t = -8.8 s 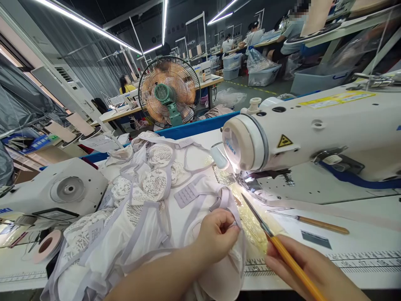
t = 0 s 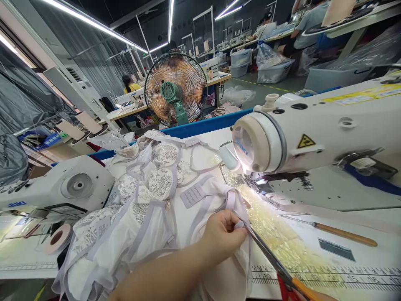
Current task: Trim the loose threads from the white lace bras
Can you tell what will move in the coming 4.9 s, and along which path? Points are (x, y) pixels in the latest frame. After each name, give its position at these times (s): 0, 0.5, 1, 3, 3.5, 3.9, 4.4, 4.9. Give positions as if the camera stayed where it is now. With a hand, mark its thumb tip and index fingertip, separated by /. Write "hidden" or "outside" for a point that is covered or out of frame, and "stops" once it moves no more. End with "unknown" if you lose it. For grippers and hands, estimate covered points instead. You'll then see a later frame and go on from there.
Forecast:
orange and red handled scissors: hidden hidden (291, 241) hidden hidden hidden (262, 225) (309, 222)
left hand: (253, 233)/(240, 229) (248, 234)/(240, 231) (252, 236)/(242, 232) (247, 233)/(245, 234) (245, 235)/(237, 235) (246, 236)/(241, 237) (250, 238)/(244, 237) (238, 233)/(236, 234)

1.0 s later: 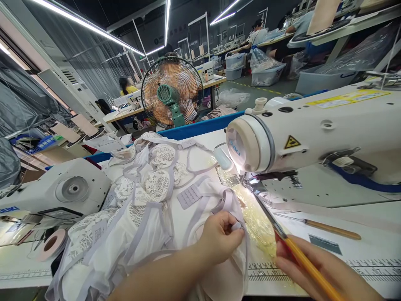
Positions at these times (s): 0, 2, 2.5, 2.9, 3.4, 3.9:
orange and red handled scissors: (283, 237) hidden hidden hidden (256, 223) (299, 218)
left hand: (246, 234)/(237, 231) (242, 232)/(239, 233) (239, 234)/(233, 234) (241, 234)/(236, 235) (245, 236)/(238, 236) (233, 232)/(231, 233)

